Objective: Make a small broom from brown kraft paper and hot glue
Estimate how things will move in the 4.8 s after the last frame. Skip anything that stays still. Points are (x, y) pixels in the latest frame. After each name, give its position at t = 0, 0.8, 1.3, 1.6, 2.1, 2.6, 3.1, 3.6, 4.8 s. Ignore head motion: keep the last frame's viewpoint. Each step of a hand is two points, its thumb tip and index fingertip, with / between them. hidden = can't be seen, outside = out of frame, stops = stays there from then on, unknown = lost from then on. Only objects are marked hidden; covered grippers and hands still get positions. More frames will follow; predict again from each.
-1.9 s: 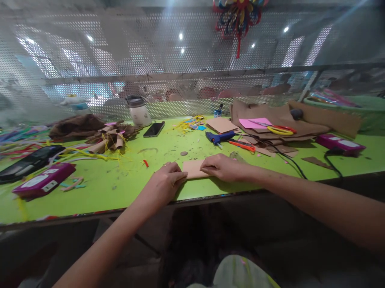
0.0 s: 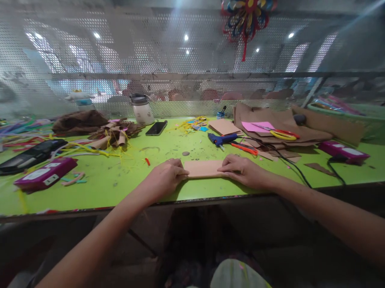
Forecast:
left hand: (186, 175)/(188, 179) (187, 172)/(189, 176) (184, 173)/(188, 175) (187, 176)/(189, 176) (189, 172)/(188, 172) (189, 170)/(190, 167) (187, 170)/(187, 171) (188, 167)/(188, 170) (189, 165)/(185, 171)
right hand: (222, 175)/(216, 174) (222, 171)/(217, 174) (222, 170)/(220, 172) (222, 170)/(221, 174) (220, 166)/(221, 172) (219, 165)/(224, 169) (220, 167)/(222, 171) (220, 165)/(222, 171) (215, 163)/(218, 167)

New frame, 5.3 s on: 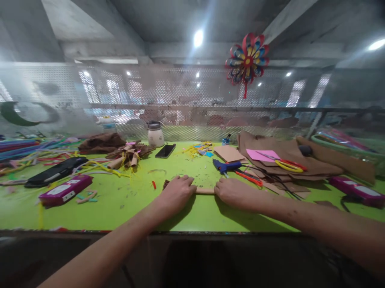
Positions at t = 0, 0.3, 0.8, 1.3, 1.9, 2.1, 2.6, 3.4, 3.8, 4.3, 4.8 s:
rolled kraft paper broom: (203, 190) (201, 192) (197, 198) (191, 197) (191, 201) (191, 200) (190, 195) (192, 201) stops
left hand: (193, 192)/(194, 193) (193, 191)/(191, 196) (188, 195)/(188, 195) (184, 190)/(187, 194) (191, 194)/(189, 194) (190, 193)/(189, 189) (186, 192)/(186, 177) (177, 200)/(190, 191) (187, 198)/(194, 192) (189, 198)/(194, 194) (198, 205)/(194, 194)
right hand: (222, 194)/(221, 196) (221, 196)/(220, 197) (214, 208)/(213, 213) (200, 209)/(198, 207) (196, 211)/(203, 221) (196, 215)/(193, 208) (196, 215)/(189, 209) (207, 200)/(200, 198) (227, 170)/(221, 169) (209, 215)/(202, 221) (217, 222)/(199, 218)

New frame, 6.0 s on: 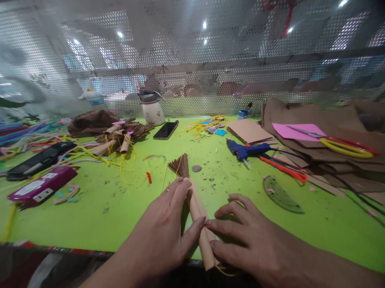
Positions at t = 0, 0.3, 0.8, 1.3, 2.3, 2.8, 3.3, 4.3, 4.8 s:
blue hot glue gun: (244, 150) (244, 150) (242, 150) (248, 139) (219, 168) stops
left hand: (200, 218)/(195, 185) (201, 219)/(199, 191) (198, 218)/(198, 187) (202, 223)/(197, 189) (204, 224)/(196, 190) (204, 224)/(197, 192) stops
right hand: (224, 255)/(212, 251) (223, 258)/(212, 253) (253, 151)/(243, 148) (251, 148)/(244, 141) (216, 173)/(223, 188) (218, 173)/(227, 189) (220, 173)/(229, 190) (218, 172)/(228, 189) (217, 171)/(226, 188)

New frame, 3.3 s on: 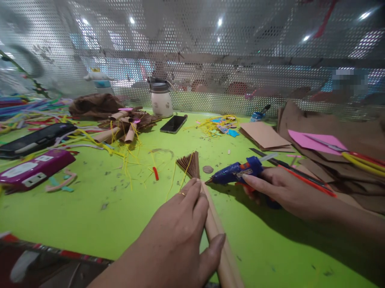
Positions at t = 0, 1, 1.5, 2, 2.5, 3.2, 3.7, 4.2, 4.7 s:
right hand: (242, 178)/(249, 198) (240, 177)/(247, 197) (239, 176)/(245, 195) (238, 178)/(246, 197) (239, 179)/(247, 199) (244, 183)/(253, 203) (247, 184)/(257, 203) stops

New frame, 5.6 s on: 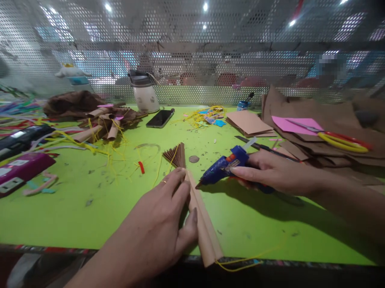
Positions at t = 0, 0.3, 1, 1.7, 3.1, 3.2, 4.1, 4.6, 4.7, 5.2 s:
blue hot glue gun: (229, 166) (233, 169) (234, 171) (231, 169) (239, 181) (243, 185) (236, 175) (240, 176) stops
left hand: (195, 210)/(197, 184) (192, 208)/(197, 185) (193, 209)/(197, 190) (194, 209)/(197, 187) (195, 209)/(195, 192) stops
right hand: (229, 172)/(245, 188) (238, 181)/(258, 191) (237, 182)/(260, 192) (233, 178)/(256, 190) (247, 196)/(266, 200) (252, 199)/(268, 203) (242, 188)/(256, 193) (246, 190)/(261, 194) (244, 189)/(260, 194) (246, 193)/(260, 197)

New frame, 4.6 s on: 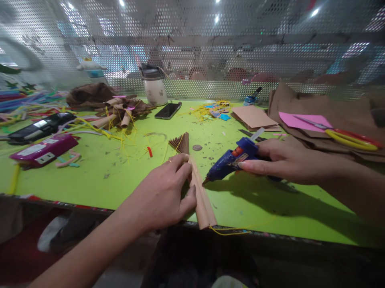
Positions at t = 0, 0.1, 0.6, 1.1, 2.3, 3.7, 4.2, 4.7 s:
blue hot glue gun: (235, 159) (234, 159) (234, 161) (240, 168) (238, 167) (245, 180) (246, 181) hidden
right hand: (239, 169)/(254, 176) (237, 169)/(253, 177) (238, 171)/(252, 178) (245, 178)/(262, 183) (245, 178)/(255, 184) (255, 192)/(260, 194) (257, 193)/(260, 194) unknown

